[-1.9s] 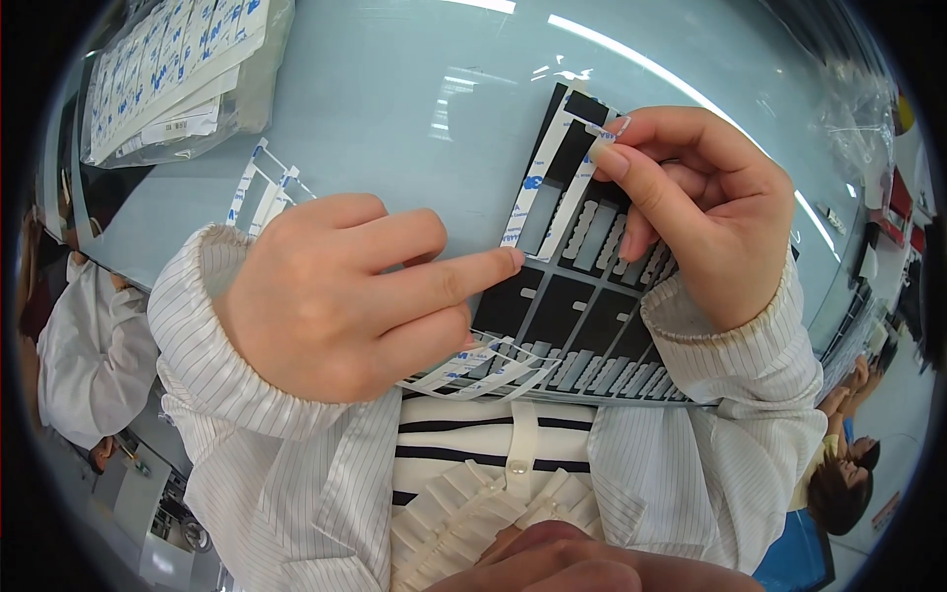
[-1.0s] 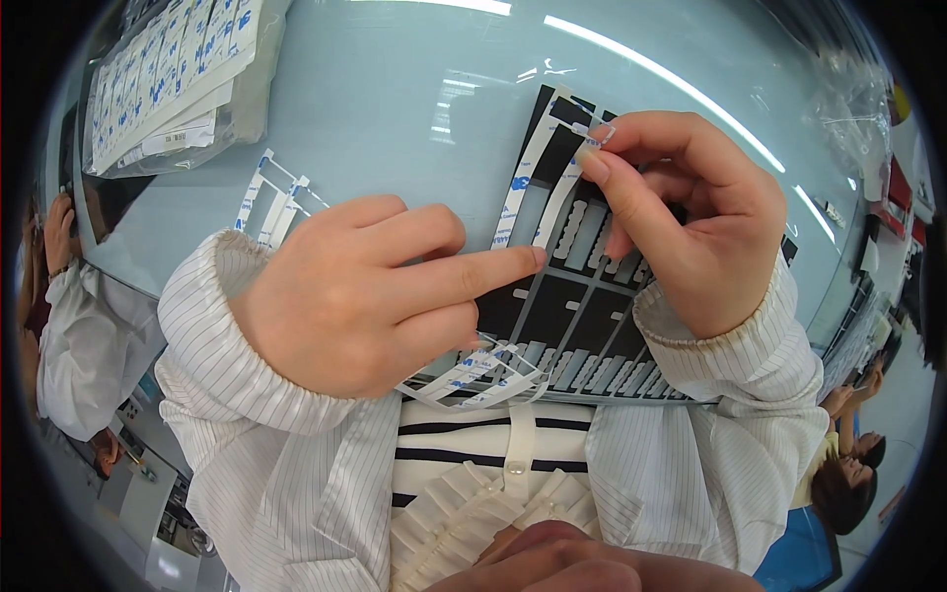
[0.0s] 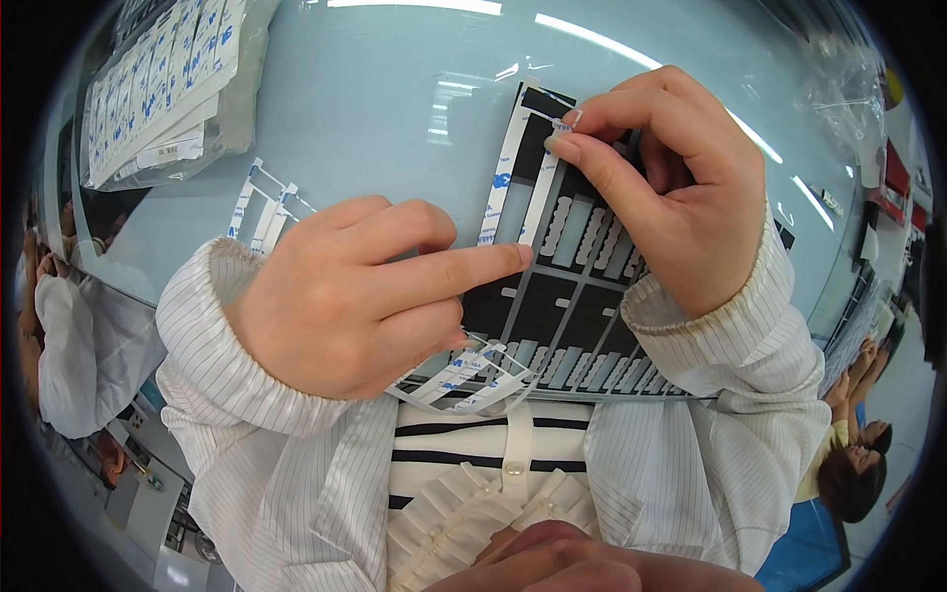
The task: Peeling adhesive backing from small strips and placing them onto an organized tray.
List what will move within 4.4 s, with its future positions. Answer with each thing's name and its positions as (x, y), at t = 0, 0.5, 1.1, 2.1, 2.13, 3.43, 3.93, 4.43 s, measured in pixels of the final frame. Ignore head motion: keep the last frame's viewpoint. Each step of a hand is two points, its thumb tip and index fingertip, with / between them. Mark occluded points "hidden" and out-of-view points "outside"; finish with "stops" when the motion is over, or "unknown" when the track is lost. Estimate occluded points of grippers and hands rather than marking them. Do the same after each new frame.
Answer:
white die-cut adhesive frame strip: (525, 172) (528, 169) (512, 149) stops
white die-cut adhesive frame strip: hidden hidden hidden hidden hidden hidden (635, 329) (554, 445)
sheet of linked white adhesive strips: (451, 376) (451, 375) (443, 378) (440, 374) (450, 376) (504, 395) (488, 361) (476, 301)
left hand: (445, 337)/(409, 316) (459, 328)/(405, 314) (450, 331)/(412, 314) (436, 325)/(401, 312) (435, 326)/(401, 313) (491, 407)/(489, 382) (501, 345)/(486, 305) (470, 210)/(408, 207)
right hand: (580, 145)/(587, 130) (603, 115)/(622, 63) (515, 310)/(493, 189) (594, 267)/outside (637, 266)/outside (636, 318)/(606, 274) (634, 347)/(638, 340) (596, 453)/(577, 475)

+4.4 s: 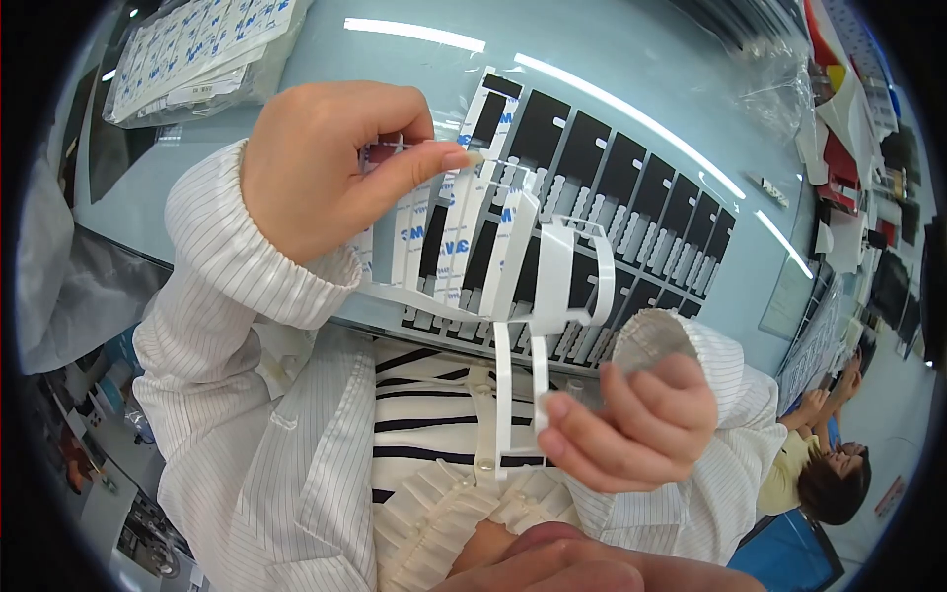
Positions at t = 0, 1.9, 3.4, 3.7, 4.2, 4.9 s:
white die-cut adhesive frame strip: (521, 388) hidden hidden (534, 172) (529, 166) (529, 165)
sheet of linked white adhesive strips: (451, 244) (466, 314) (464, 311) (465, 310) (468, 314) (472, 314)
left hand: (453, 165)/(404, 162) (442, 293)/(429, 257) (441, 291)/(428, 255) (441, 291)/(428, 255) (441, 286)/(427, 260) (436, 283)/(425, 263)

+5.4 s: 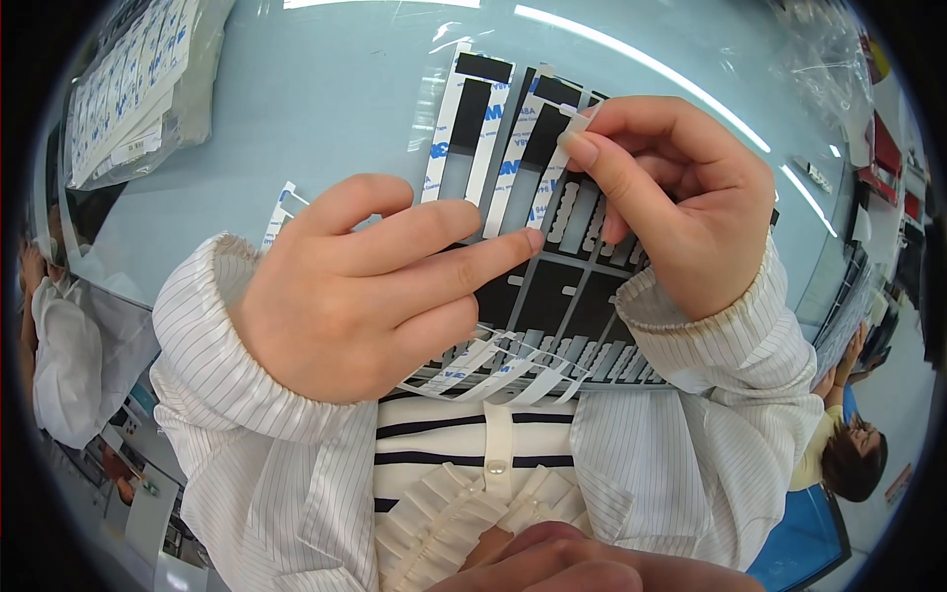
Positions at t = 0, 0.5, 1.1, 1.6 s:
right hand: (586, 149)/(582, 128) (587, 150)/(593, 125) (577, 138)/(581, 126) (605, 128)/(633, 85)

